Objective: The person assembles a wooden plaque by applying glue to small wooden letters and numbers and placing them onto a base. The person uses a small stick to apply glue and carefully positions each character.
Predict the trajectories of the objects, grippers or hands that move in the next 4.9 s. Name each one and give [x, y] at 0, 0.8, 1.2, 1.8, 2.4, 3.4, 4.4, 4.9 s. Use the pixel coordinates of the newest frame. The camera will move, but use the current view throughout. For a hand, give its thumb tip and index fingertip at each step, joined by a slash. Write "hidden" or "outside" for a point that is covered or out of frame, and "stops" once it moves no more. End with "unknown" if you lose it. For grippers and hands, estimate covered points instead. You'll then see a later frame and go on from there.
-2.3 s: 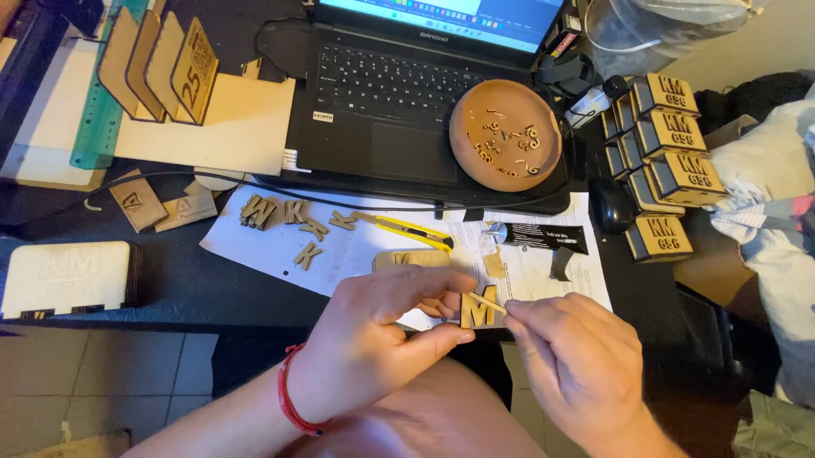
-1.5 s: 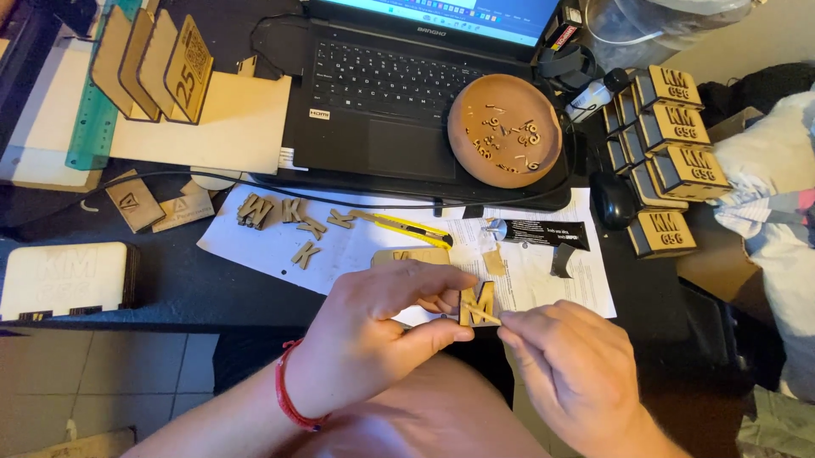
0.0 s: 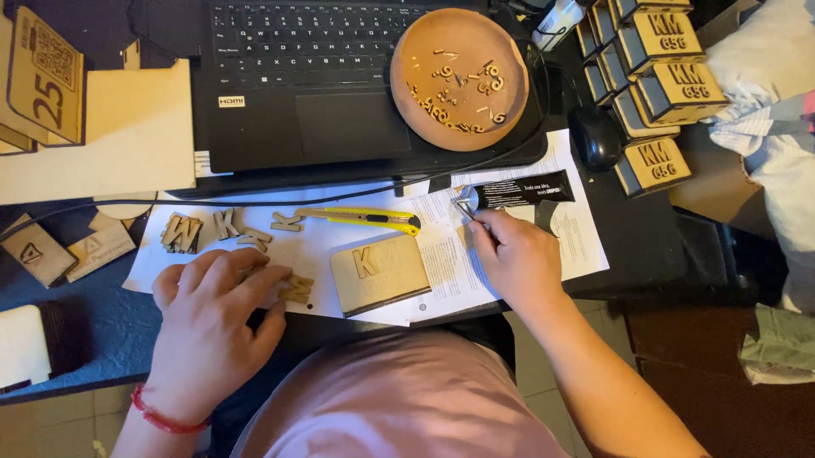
thin wooden glue stick: [469, 214] [501, 193] [503, 248] [457, 279] [455, 280] [475, 234] hidden hidden
wooden letter M: [295, 289] [283, 273] [373, 262] [409, 270] [416, 276] [347, 273] [387, 262] [389, 260]
left hand: [277, 305]/[288, 274] [271, 293]/[265, 266] [357, 295]/[344, 264] [409, 291]/[380, 264] [413, 292]/[390, 275] [342, 295]/[305, 306] [407, 244]/[381, 233] [415, 252]/[391, 226]
right hand: [477, 226]/[479, 220] [522, 210]/[507, 210] [530, 268]/[511, 262] [481, 300]/[477, 292] [478, 297]/[473, 291] [492, 249]/[487, 245] [432, 297]/[423, 293] [428, 300]/[418, 295]

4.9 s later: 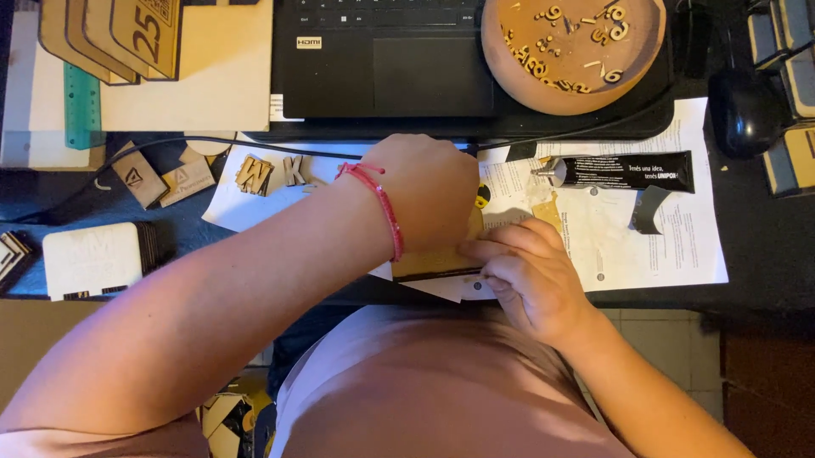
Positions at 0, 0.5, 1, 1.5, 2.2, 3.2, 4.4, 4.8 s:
thin wooden glue stick: hidden hidden hidden hidden hidden [476, 266] [477, 285] [472, 277]
wooden letter M: [449, 230] [451, 228] [453, 227] [447, 218] [440, 193] stops
wooden plaque base with letter K: [438, 256] [446, 257] [448, 234] [439, 205] [427, 154] [436, 169] [435, 184] [432, 184]
left hand: [479, 225]/[458, 193] [472, 233]/[455, 201] [427, 237]/[418, 234] [439, 231]/[435, 201] [406, 205]/[419, 187] [424, 213]/[438, 212] [426, 210]/[441, 211] [420, 206]/[441, 210]
right hand: [484, 280]/[475, 272] [486, 272]/[481, 264] [488, 270]/[483, 264] [492, 260]/[491, 263] [489, 246]/[492, 252] [494, 239]/[492, 259] [478, 258]/[487, 271] [471, 246]/[487, 264]

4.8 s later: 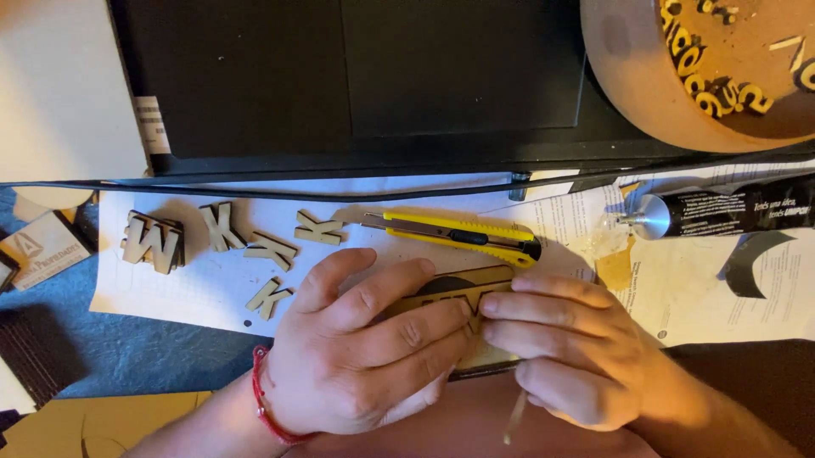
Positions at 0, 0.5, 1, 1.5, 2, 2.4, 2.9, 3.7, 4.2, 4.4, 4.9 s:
thin wooden glue stick: [516, 416] [511, 407] [506, 399] [505, 395] [569, 427] [515, 414] [516, 410] [529, 415] [518, 404] [517, 401] [510, 433]
wooden letter M: [472, 309] [472, 311] [476, 319] [481, 328] [485, 330] [482, 326] [483, 326] [478, 323] [480, 327] [478, 328] [477, 318]
wooden plaque base with letter K: [469, 321] [470, 321] [474, 333] [476, 348] [473, 346] [473, 342] [474, 341] [469, 346] [470, 343] [468, 344] [462, 342]
left hand: [446, 349]/[475, 333] [446, 345]/[475, 332] [450, 372]/[475, 342] [454, 376]/[481, 344] [439, 424]/[458, 376] [457, 391]/[471, 353] [459, 384]/[473, 347] [418, 411]/[445, 374] [455, 392]/[471, 347] [456, 389]/[472, 346] [436, 405]/[449, 373]
right hand: [515, 369]/[531, 375] [512, 359]/[533, 376] [523, 372]/[533, 375] [526, 378]/[530, 369] [597, 441]/[571, 388] [518, 387]/[528, 378] [536, 395]/[539, 381] [543, 394]/[544, 379] [540, 385]/[539, 370] [537, 393]/[538, 370] [511, 389]/[529, 391]

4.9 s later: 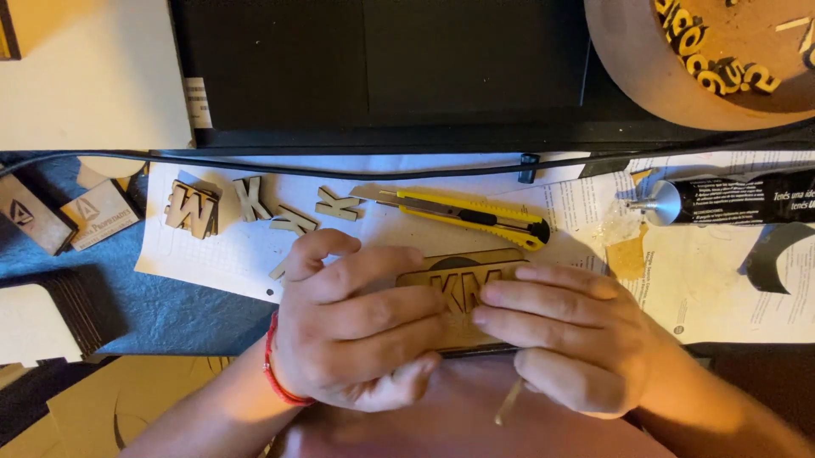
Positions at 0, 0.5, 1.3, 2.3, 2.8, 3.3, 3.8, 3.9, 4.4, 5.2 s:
thin wooden glue stick: [509, 401] [499, 382] [652, 354] [568, 443] [570, 417] [694, 290] [680, 308] [677, 312] [662, 331] [684, 370]
wooden letter M: [481, 289] [477, 290] [486, 388] [484, 347] [477, 298] stops
wooden plaque base with letter K: [463, 304] [461, 306] [471, 405] [461, 353] [461, 311] stops
left hand: [434, 354]/[449, 330] [441, 338]/[450, 318] [409, 384]/[386, 390] [435, 411]/[397, 365] [423, 433]/[382, 333] [245, 415]/[236, 412] [200, 324]/[180, 351] [288, 332]/[277, 326] [725, 1]/[643, 28] outside/[736, 82]
right hand: [512, 357]/[531, 364] [508, 357]/[518, 347] [674, 395]/[633, 339] outside/[568, 434] [584, 446]/[573, 405] [707, 307]/[702, 300] [676, 284]/[684, 279] [661, 291]/[669, 281] [676, 343]/[679, 342] [701, 383]/[691, 365]

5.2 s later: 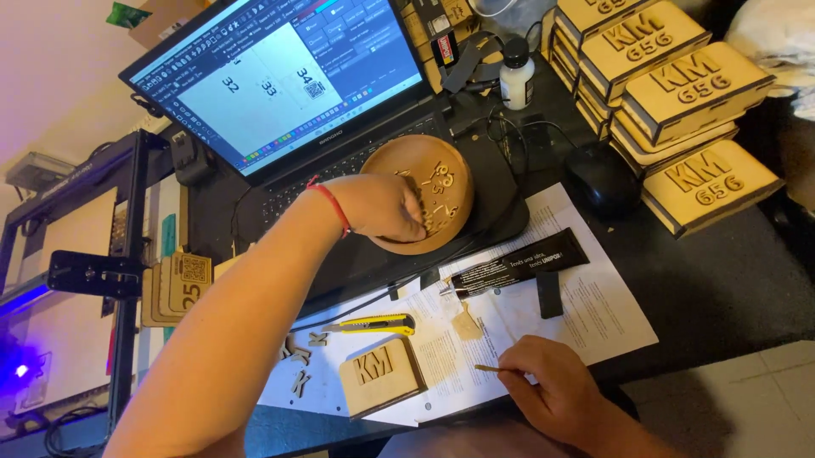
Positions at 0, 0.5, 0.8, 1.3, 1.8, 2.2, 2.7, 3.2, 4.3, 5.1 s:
thin wooden glue stick: [490, 369] [491, 369] [490, 369] [490, 367] [489, 368] [489, 367] [489, 368] [490, 369] [497, 368] [515, 348]
left hand: [425, 232]/[419, 229] [448, 208]/[447, 164] [409, 182]/[419, 189] [417, 184]/[435, 183] [400, 174]/[434, 170] [386, 164]/[419, 153] [391, 158]/[404, 168] [385, 171]/[388, 185] [424, 172]/[418, 178] [302, 365]/[315, 346]
right hand: [502, 375]/[501, 367] [502, 376]/[500, 372] [502, 376]/[500, 371] [503, 374]/[501, 370] [500, 375]/[499, 369] [501, 375]/[500, 371] [501, 376]/[500, 369] [505, 375]/[503, 371] [508, 371]/[507, 377] [521, 348]/[520, 355]

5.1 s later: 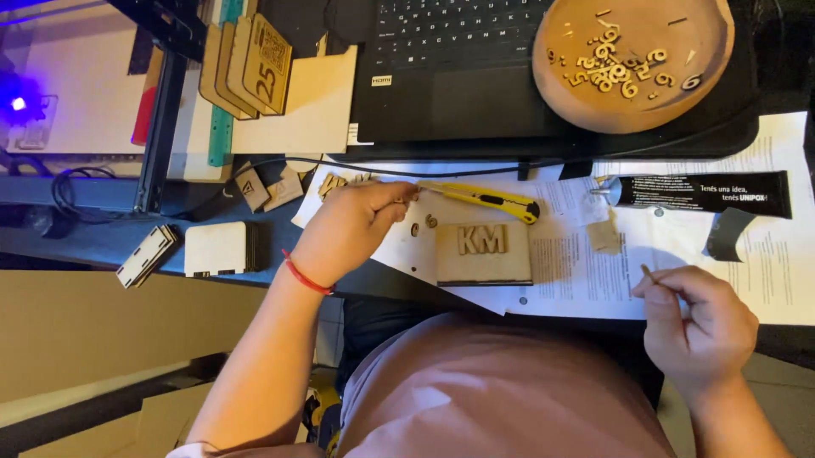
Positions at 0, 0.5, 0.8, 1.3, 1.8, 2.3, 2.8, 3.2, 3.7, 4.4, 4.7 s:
thin wooden glue stick: [649, 276] [640, 271] [620, 285] [567, 277] [623, 274] [611, 224] [601, 211] [608, 207] [647, 184] [559, 282] [525, 292]
small wooden number 6: [415, 229] [415, 229] [415, 229] [416, 230] [416, 232] [416, 233] [405, 237] [399, 241] [411, 244] [460, 258] [493, 273]
left hand: [401, 207]/[416, 192] [390, 241]/[382, 239] [393, 217]/[397, 208] [409, 236]/[416, 232] [416, 236]/[415, 236] [408, 238]/[404, 231] [391, 248]/[398, 233] [392, 251]/[397, 229] [404, 256]/[408, 232] [435, 274]/[445, 252] [460, 301]/[476, 270]
right hand: [662, 278]/[651, 285] [645, 278]/[656, 273] [631, 294]/[635, 286] [582, 284]/[580, 271] [628, 292]/[630, 282] [625, 238]/[622, 229] [613, 228]/[613, 215] [622, 223]/[611, 219] [672, 189]/[640, 205] [585, 303]/[570, 299] [556, 318]/[553, 308]

